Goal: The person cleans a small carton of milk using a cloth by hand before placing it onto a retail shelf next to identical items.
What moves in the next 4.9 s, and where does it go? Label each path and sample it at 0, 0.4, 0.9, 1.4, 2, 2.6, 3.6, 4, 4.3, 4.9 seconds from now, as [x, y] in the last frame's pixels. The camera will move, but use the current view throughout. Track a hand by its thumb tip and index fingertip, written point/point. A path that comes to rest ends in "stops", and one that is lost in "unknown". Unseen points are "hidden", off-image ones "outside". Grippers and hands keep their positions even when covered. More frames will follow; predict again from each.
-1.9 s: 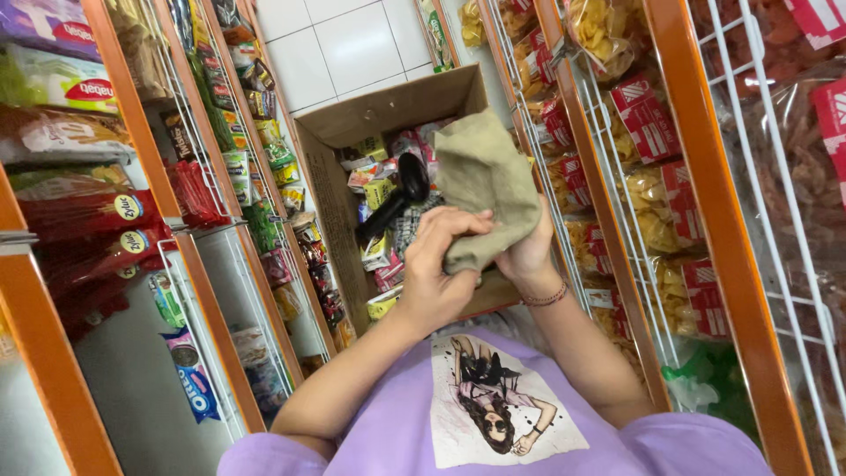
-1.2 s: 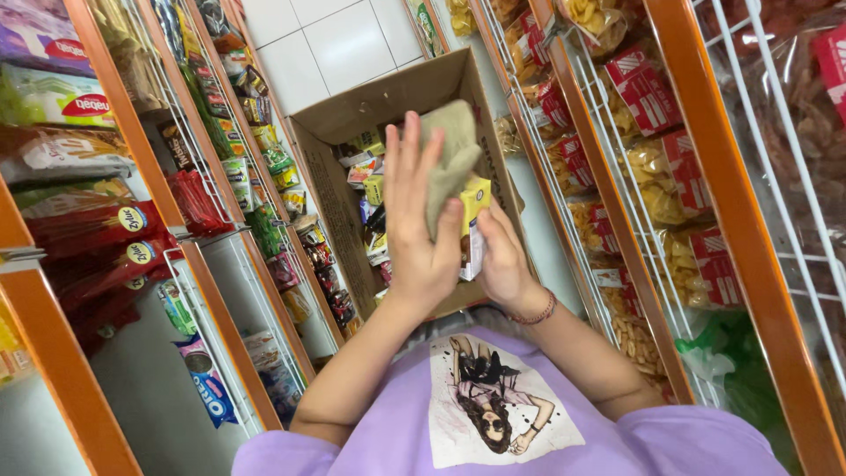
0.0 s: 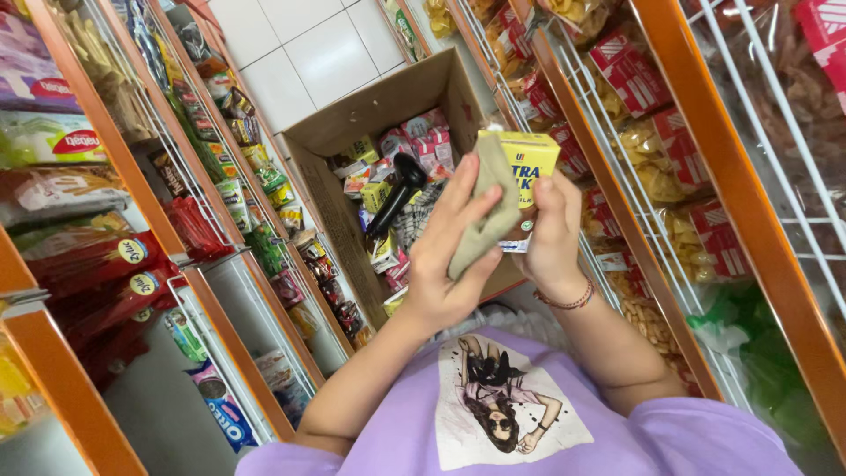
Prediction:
yellow Ultra Milk carton: [521, 185] [505, 192] [514, 214] [481, 211] [547, 156] [524, 182] [487, 179] [483, 180] [490, 179] [506, 175]
olive green cloth: [486, 205] [414, 246] [396, 218] [435, 199] [445, 242] hidden [372, 248] stops
black and white checkered cloth: [418, 216] [418, 216] [418, 216] [418, 216] [418, 216] [431, 215] [450, 206] [454, 220] [440, 197] [465, 218]
left hand: [494, 243]/[493, 187] [424, 266]/[419, 229] [400, 238]/[397, 195] [442, 215]/[445, 166] [448, 265]/[447, 227] [437, 239]/[429, 175] [488, 256]/[499, 216] [505, 268]/[512, 233] [469, 233]/[476, 189] [471, 231]/[453, 188]
right hand: [546, 175]/[506, 157] [525, 192]/[530, 143] [541, 205]/[510, 182] [455, 255]/[463, 197] [571, 155]/[523, 118] [534, 178]/[511, 160] [515, 196]/[489, 177] [511, 209]/[481, 191] [498, 225]/[493, 190] [517, 192]/[498, 152]

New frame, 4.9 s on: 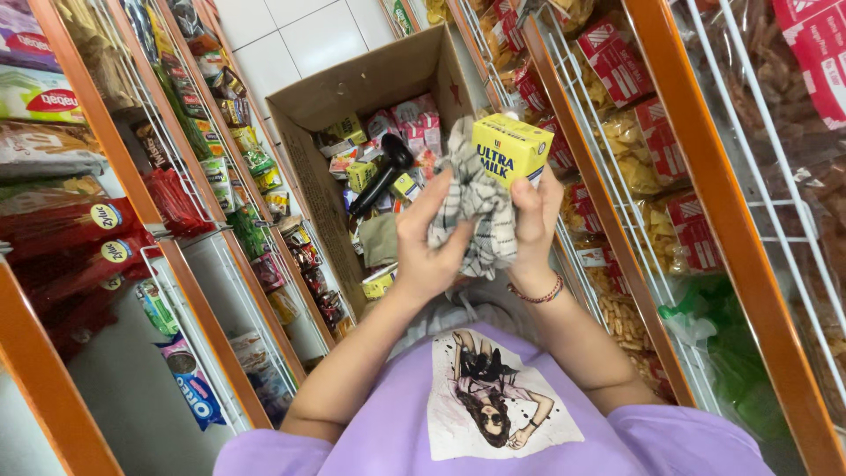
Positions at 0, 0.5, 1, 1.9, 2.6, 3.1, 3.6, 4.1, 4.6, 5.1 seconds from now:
yellow Ultra Milk carton: [510, 161] [492, 192] [500, 192] [529, 151] [498, 156] [496, 157] [495, 149] [501, 141] [517, 156] [607, 157]
black and white checkered cloth: [473, 209] [427, 187] [446, 188] [460, 228] [427, 206] stops
black barcode scanner: [383, 172] [383, 172] [383, 172] [383, 172] [387, 153] [392, 149] [444, 229] [445, 229] [415, 147] [454, 128]
left hand: [470, 218]/[454, 172] [427, 188]/[412, 159] [467, 212]/[454, 161] [472, 216]/[460, 170] [391, 186]/[364, 159] [404, 159]/[374, 158] [445, 275]/[441, 236] [448, 271]/[439, 226] [439, 186]/[403, 134] [562, 201]/[581, 120]
right hand: [522, 181]/[502, 136] [523, 161]/[490, 150] [491, 228]/[488, 165] [480, 175]/[558, 126] [490, 159]/[506, 134] [492, 155]/[502, 129] [491, 149]/[501, 125] [498, 139]/[514, 120] [499, 155]/[530, 123] [588, 188]/[645, 118]

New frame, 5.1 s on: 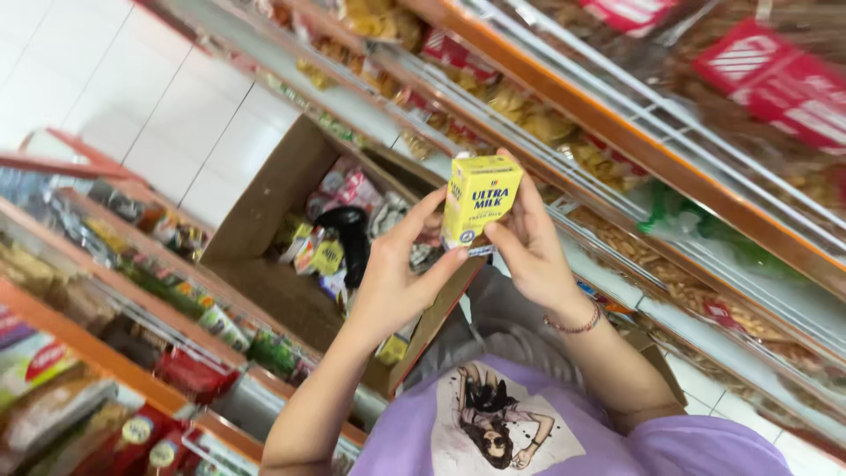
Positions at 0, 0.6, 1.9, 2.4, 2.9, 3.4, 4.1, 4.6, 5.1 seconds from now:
yellow Ultra Milk carton: [480, 202] outside hidden hidden hidden hidden hidden hidden hidden
yellow Ultra Milk carton: [443, 285] [443, 285] [443, 285] [443, 285] [443, 285] [443, 285] [443, 285] [443, 285] [431, 268]
left hand: [463, 252]/[445, 184] outside unknown
right hand: [486, 227]/[502, 154] outside unknown

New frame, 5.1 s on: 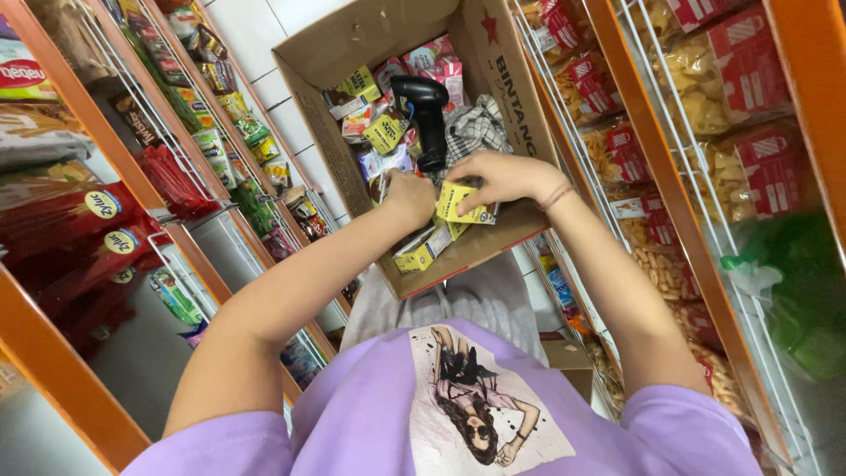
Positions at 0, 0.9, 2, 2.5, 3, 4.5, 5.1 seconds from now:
yellow Ultra Milk carton: [465, 204] [499, 209] [606, 263] [579, 253] [550, 271] [583, 172] [584, 209]
olive green cloth: hidden [475, 205] [515, 308] [550, 338] [539, 337] [493, 256] [449, 246]
black and white checkered cloth: [477, 131] [477, 131] [477, 131] [477, 131] [477, 131] [477, 131] [482, 150]
left hand: [425, 202]/[419, 196] [485, 255]/[443, 164] [495, 315]/[472, 248] [546, 329]/[560, 313] [529, 329]/[544, 306] [459, 273]/[499, 246] [471, 192]/[485, 114]
right hand: [460, 215]/[445, 186] [495, 199]/[485, 137] [644, 264]/[583, 174] [597, 257]/[572, 213] [522, 289]/[550, 251] [638, 175]/[582, 110] [602, 224]/[580, 183]

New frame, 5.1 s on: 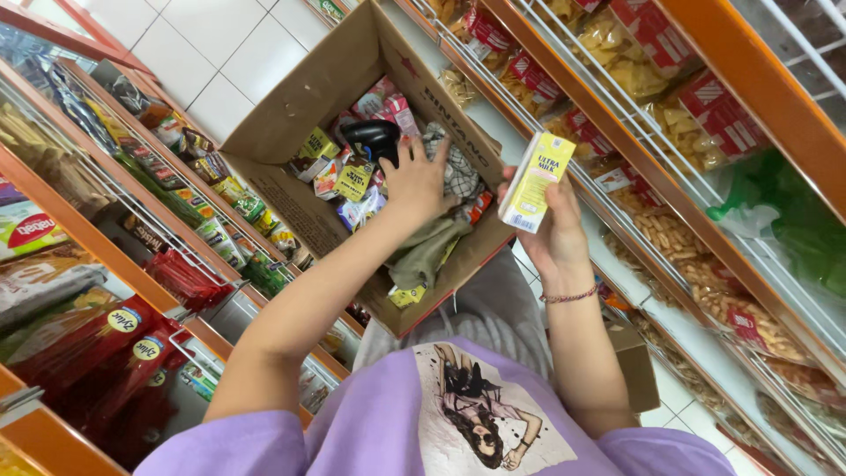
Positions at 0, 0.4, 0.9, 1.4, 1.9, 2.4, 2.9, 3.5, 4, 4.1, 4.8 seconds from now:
yellow Ultra Milk carton: [537, 181] [545, 188] [479, 170] [474, 203] [449, 233] [456, 190] [426, 210] [504, 170] [511, 141] [514, 129] [508, 134]
black and white checkered cloth: [452, 165] [445, 182] [460, 193] [426, 215] [411, 213] [433, 247] [395, 203] [448, 230] [440, 209] [437, 208] [475, 210]
left hand: [454, 204]/[445, 135] [413, 183]/[436, 168] [498, 245]/[460, 170] [469, 250]/[458, 214] [436, 204]/[407, 167] [461, 246]/[427, 233] [403, 215]/[392, 170] [485, 241]/[454, 191] [460, 190]/[426, 162] [457, 188]/[424, 160] [402, 177]/[363, 168]
right hand: [555, 189]/[530, 162] [581, 173]/[548, 153] [478, 193]/[482, 139] [483, 196]/[462, 165] [452, 233]/[436, 190] [480, 208]/[463, 158] [454, 213]/[445, 175] [524, 190]/[501, 124] [468, 167]/[534, 120] [475, 157]/[537, 109] [496, 148]/[515, 98]

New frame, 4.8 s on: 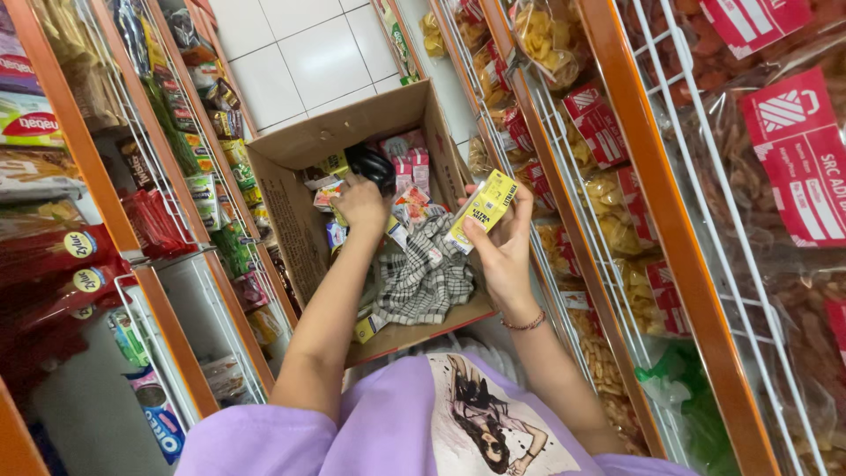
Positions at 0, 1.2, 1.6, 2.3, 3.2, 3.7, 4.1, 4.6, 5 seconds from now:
yellow Ultra Milk carton: [481, 210] [465, 203] [474, 208] outside hidden hidden hidden hidden hidden
black barcode scanner: [369, 169] [370, 289] [380, 220] outside hidden hidden hidden hidden hidden
left hand: [390, 199]/[356, 178] [391, 320]/[388, 284] [396, 260]/[376, 206] outside unknown
right hand: [465, 220]/[499, 179] [459, 199]/[483, 177] [461, 209]/[501, 186] outside unknown

